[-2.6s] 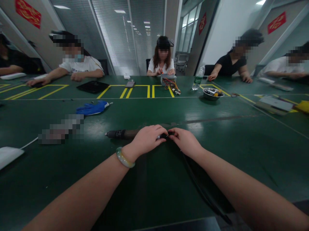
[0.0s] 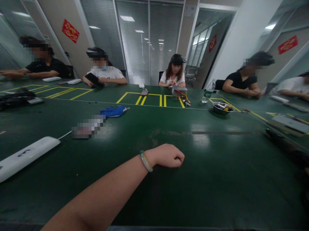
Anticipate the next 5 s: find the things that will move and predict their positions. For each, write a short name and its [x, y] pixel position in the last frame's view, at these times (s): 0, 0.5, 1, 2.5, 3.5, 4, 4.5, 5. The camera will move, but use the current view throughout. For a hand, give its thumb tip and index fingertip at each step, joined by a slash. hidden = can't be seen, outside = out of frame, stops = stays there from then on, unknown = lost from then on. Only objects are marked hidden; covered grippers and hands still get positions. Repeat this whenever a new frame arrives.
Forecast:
black rod-shaped electric tool with cord: [291, 148] [260, 146] [246, 145] [159, 137] stops
left hand: [180, 163]/[178, 167] [180, 163]/[178, 167] [179, 159]/[179, 163] [174, 143]/[178, 136] [177, 142]/[178, 139] stops

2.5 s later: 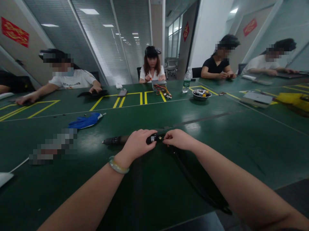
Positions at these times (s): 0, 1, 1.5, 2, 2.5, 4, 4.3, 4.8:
right hand: [164, 142]/[166, 143] [164, 141]/[165, 141] [164, 141]/[165, 141] [164, 140]/[165, 140] [164, 141]/[164, 141] [164, 139]/[164, 139] [164, 139]/[163, 139] [163, 138]/[161, 132]

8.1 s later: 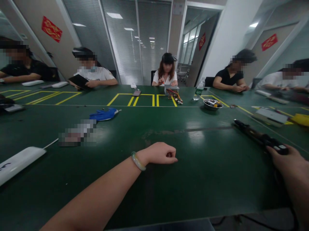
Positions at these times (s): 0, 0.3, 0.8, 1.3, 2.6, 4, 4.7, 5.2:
black rod-shaped electric tool with cord: [261, 138] [260, 138] [259, 138] hidden [145, 140] [148, 140] [146, 140] [146, 139]
left hand: [177, 162]/[172, 160] [178, 162]/[172, 161] [179, 161]/[171, 160] [171, 138]/[174, 135] [167, 134]/[163, 137] [169, 144]/[169, 140] stops

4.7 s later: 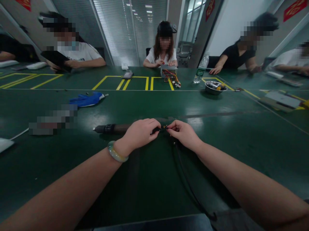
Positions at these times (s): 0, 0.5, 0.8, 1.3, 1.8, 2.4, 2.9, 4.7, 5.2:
black rod-shaped electric tool with cord: [131, 129] [130, 128] [126, 129] [125, 127] [123, 127] [125, 127] [124, 128] [278, 140] [257, 127]
left hand: [158, 132]/[160, 129] [158, 132]/[161, 129] [158, 132]/[161, 129] [159, 132]/[162, 129] [159, 132]/[161, 129] [159, 132]/[160, 128] [159, 132]/[159, 127] [166, 157]/[160, 156] [166, 158]/[159, 156]

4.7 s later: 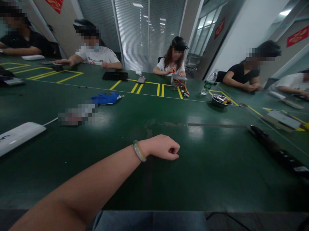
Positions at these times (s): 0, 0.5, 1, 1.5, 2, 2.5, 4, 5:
black rod-shaped electric tool with cord: [277, 151] [260, 141] [253, 138] [164, 122] [153, 121] [149, 122] [150, 123] [150, 125]
left hand: [178, 158]/[172, 156] [178, 158]/[172, 155] [178, 158]/[172, 155] [176, 158]/[171, 156] [173, 134]/[172, 131] [171, 132]/[170, 122] [169, 131]/[176, 128] [171, 134]/[175, 131]

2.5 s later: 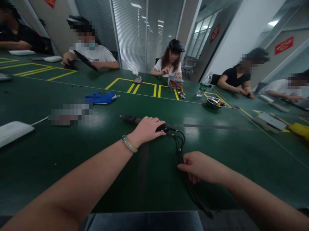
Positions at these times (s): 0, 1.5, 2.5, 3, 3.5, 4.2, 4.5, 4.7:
left hand: [166, 133]/[165, 122] [164, 131]/[171, 128] [166, 135]/[170, 132] stops
right hand: [179, 162]/[186, 170] [175, 136]/[174, 135] [175, 135]/[174, 135] [174, 136]/[173, 135] [174, 135]/[173, 135] [173, 135]/[172, 130] stops

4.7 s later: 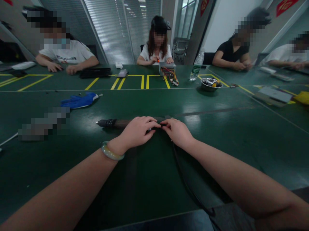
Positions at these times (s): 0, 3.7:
black rod-shaped electric tool with cord: [132, 124] [226, 112]
left hand: [154, 131]/[160, 127] [158, 148]/[159, 153]
right hand: [164, 127]/[161, 124] [229, 121]/[235, 117]

